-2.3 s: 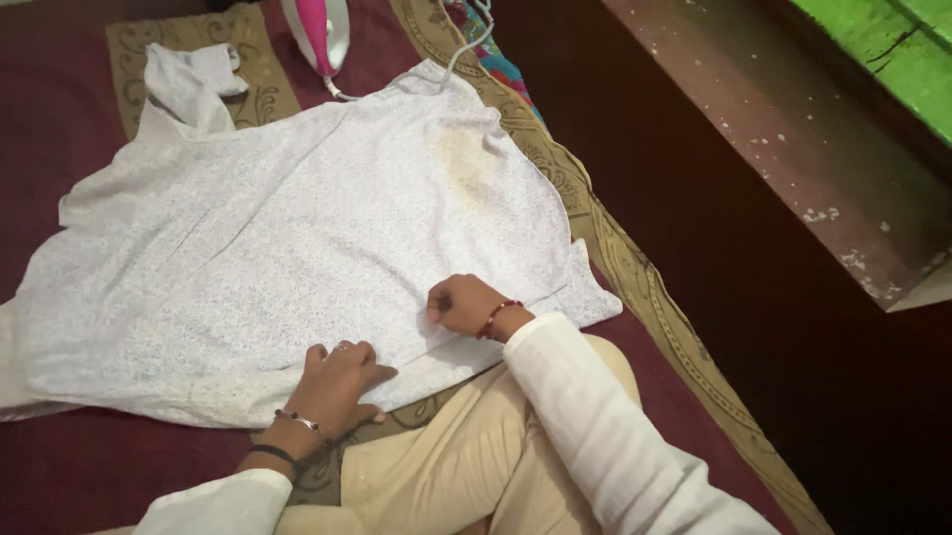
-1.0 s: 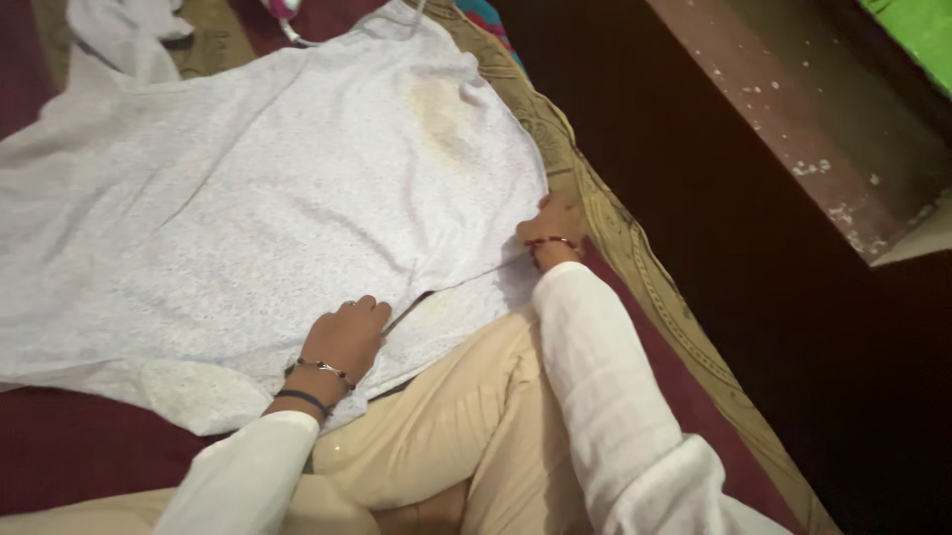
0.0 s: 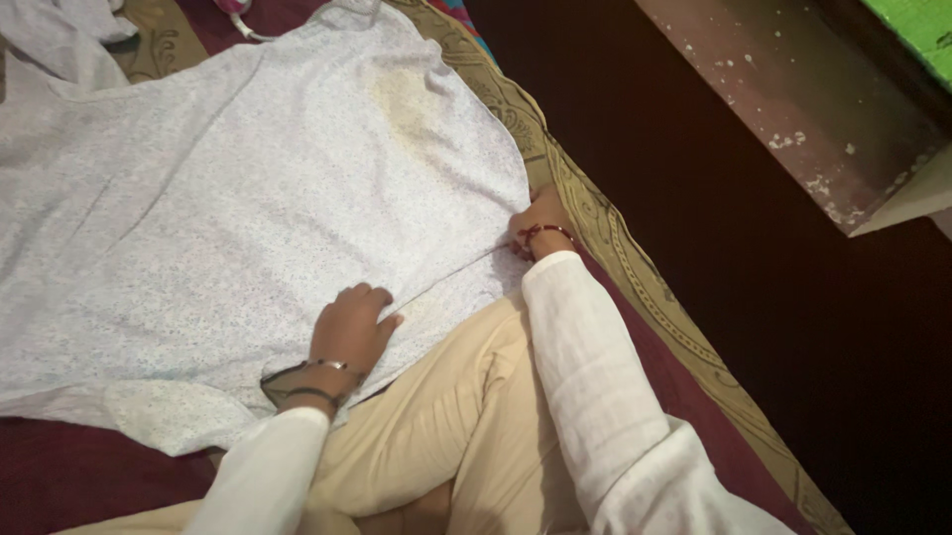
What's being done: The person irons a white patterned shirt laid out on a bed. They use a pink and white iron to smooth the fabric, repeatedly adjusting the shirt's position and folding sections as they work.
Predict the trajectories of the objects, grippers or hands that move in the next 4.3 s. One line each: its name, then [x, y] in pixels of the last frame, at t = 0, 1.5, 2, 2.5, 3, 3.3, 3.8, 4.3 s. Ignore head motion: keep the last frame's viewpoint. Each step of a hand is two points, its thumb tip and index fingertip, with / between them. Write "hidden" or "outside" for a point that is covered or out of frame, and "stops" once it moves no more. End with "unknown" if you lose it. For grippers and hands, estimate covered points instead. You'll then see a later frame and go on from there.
white patterned shirt: [245, 220] [273, 225] [281, 229] [292, 227] [313, 200] [327, 193] [361, 170] [386, 149]
left hand: [397, 319]/[388, 306] [455, 292]/[468, 272] [461, 297]/[485, 274] [493, 268]/[501, 241] [483, 178]/[456, 152] [505, 190]/[510, 174] [530, 139]/[534, 142] [536, 101]/[499, 117]
right hand: [524, 223]/[534, 201] [534, 210]/[548, 177] [516, 196]/[540, 167] [531, 191]/[528, 152] [510, 174]/[502, 183] [525, 178]/[538, 165] [542, 169]/[552, 168] [543, 167]/[539, 151]

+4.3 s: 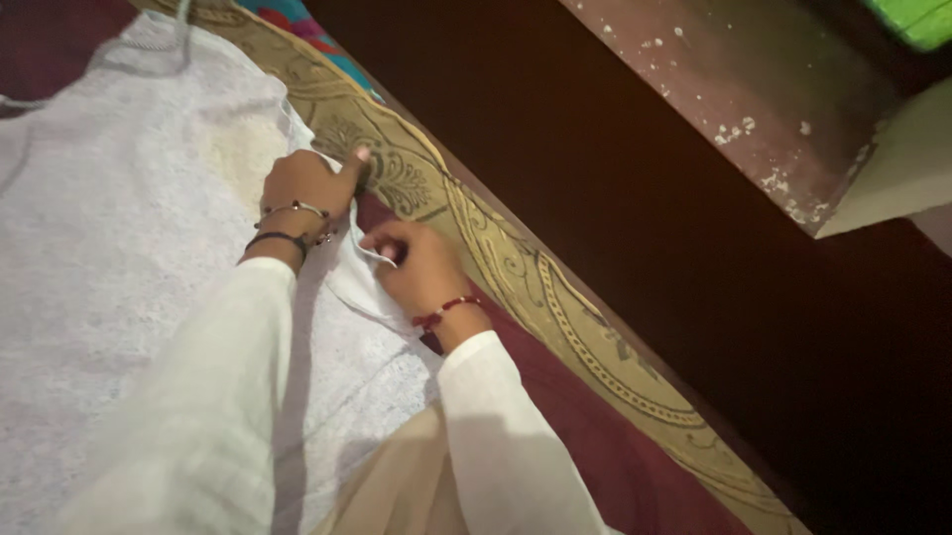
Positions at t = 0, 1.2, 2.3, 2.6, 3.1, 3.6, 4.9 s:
white patterned shirt: [119, 320] [49, 391] outside outside outside outside outside
left hand: [368, 164]/[331, 191] [333, 277]/[342, 268] outside outside outside outside outside
right hand: [383, 271]/[372, 249] [325, 286]/[314, 272] outside outside outside outside outside

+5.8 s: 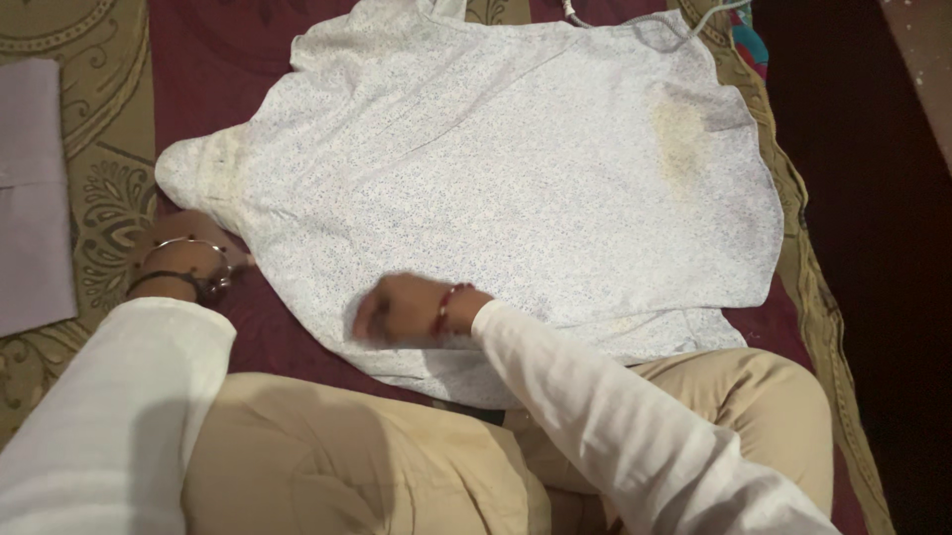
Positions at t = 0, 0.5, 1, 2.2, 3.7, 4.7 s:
white patterned shirt: [491, 190] [496, 194] [499, 196] [457, 192] [440, 187] [444, 184]
left hand: [241, 260]/[221, 268] [335, 284]/[356, 209] [332, 272]/[330, 186] [243, 133]/[239, 152] [289, 101]/[256, 45] [341, 113]/[348, 71]
right hand: [376, 327]/[360, 330] [392, 302]/[370, 306] [406, 295]/[359, 225] [302, 26]/outside [326, 166]/[305, 103] outside

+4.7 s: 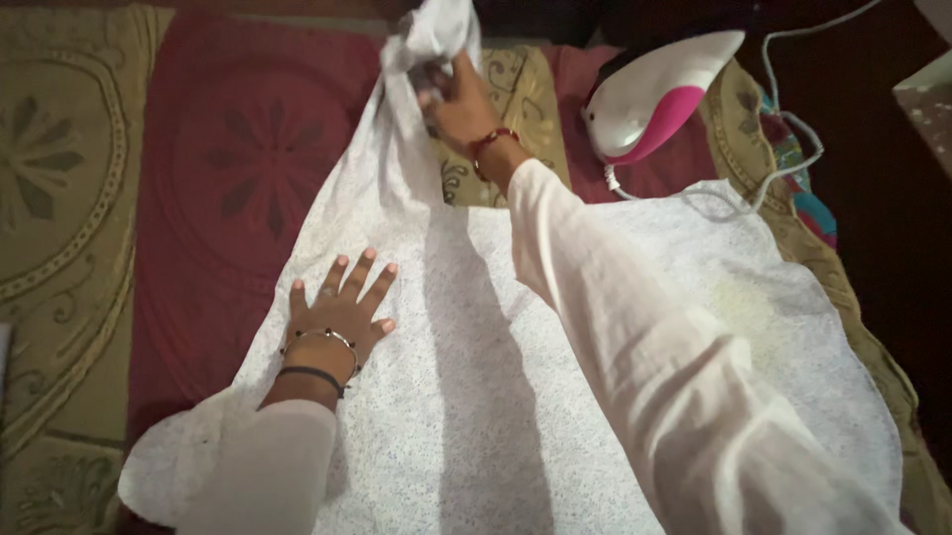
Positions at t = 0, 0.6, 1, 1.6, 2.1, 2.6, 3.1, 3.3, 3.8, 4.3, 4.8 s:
white patterned shirt: [513, 394] [516, 390] [518, 397] [524, 399] [520, 380] [523, 395] [569, 421] [563, 409] [557, 403] [568, 407] [557, 398]
left hand: [389, 321]/[394, 268] [391, 317]/[395, 264] [393, 316]/[395, 265] [285, 278]/[282, 275] [473, 253]/[459, 209] [526, 353]/[525, 299] outside/[539, 473] outside outside outside [569, 525]/[551, 491]
right hand: [422, 89]/[431, 42] [448, 161]/[455, 146] [403, 298]/[413, 240] [468, 289]/[461, 262] [557, 322]/[565, 267] [578, 334]/[598, 277] [657, 423]/[645, 403] [679, 528]/[654, 492] outside outside [692, 497]/[664, 474]

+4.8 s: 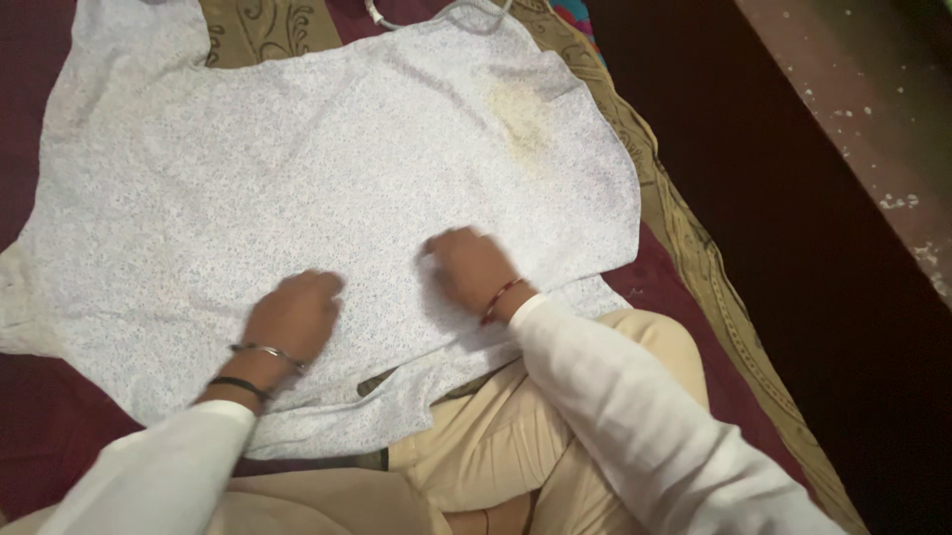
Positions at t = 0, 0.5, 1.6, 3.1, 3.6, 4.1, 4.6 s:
white patterned shirt: [305, 215] [327, 235] [310, 219] [334, 192] [339, 190] [356, 155] [356, 155]
left hand: [343, 311]/[335, 295] [322, 311]/[302, 266] [255, 230]/[199, 204] [357, 121]/[353, 83] [368, 151]/[333, 66] [370, 145]/[337, 67] [381, 67]/[401, 47]
right hand: [439, 266]/[422, 257] [506, 222]/[520, 192] [459, 152]/[490, 125] [374, 112]/[361, 73] [440, 50]/[460, 12] [467, 69]/[468, 82] [448, 16]/[448, 9]

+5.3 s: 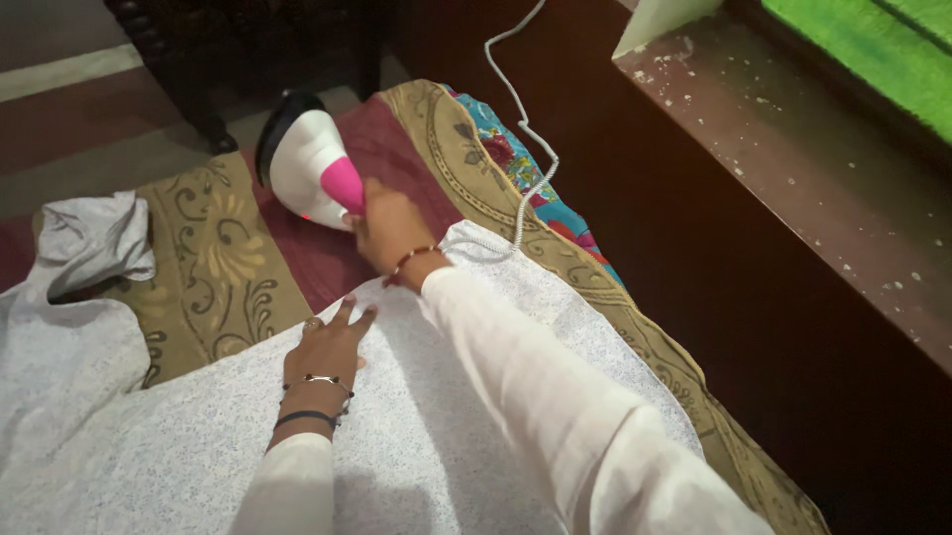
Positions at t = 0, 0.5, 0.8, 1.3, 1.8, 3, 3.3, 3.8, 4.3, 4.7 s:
white patterned shirt: [342, 483] [342, 483] [342, 483] [342, 483] [342, 483] [378, 449] [377, 449] [362, 449] [367, 449] [358, 471]
pink and white iron: [312, 163] [331, 159] [352, 159] stops
left hand: [354, 364]/[374, 308] [358, 363]/[378, 305] [359, 361]/[376, 305] [360, 360]/[377, 303] [356, 356]/[374, 298] [392, 285]/[386, 270] [389, 283]/[381, 277] [381, 278]/[373, 285] [389, 288]/[369, 285] [313, 344]/[297, 334]
right hand: [349, 216]/[361, 195] [368, 203]/[377, 177] [387, 188]/[397, 156] [375, 208]/[391, 162] [450, 241]/[452, 210] [481, 209]/[494, 213] [474, 210]/[489, 222] [496, 221]/[483, 209] [486, 225]/[487, 214] [405, 341]/[389, 301]

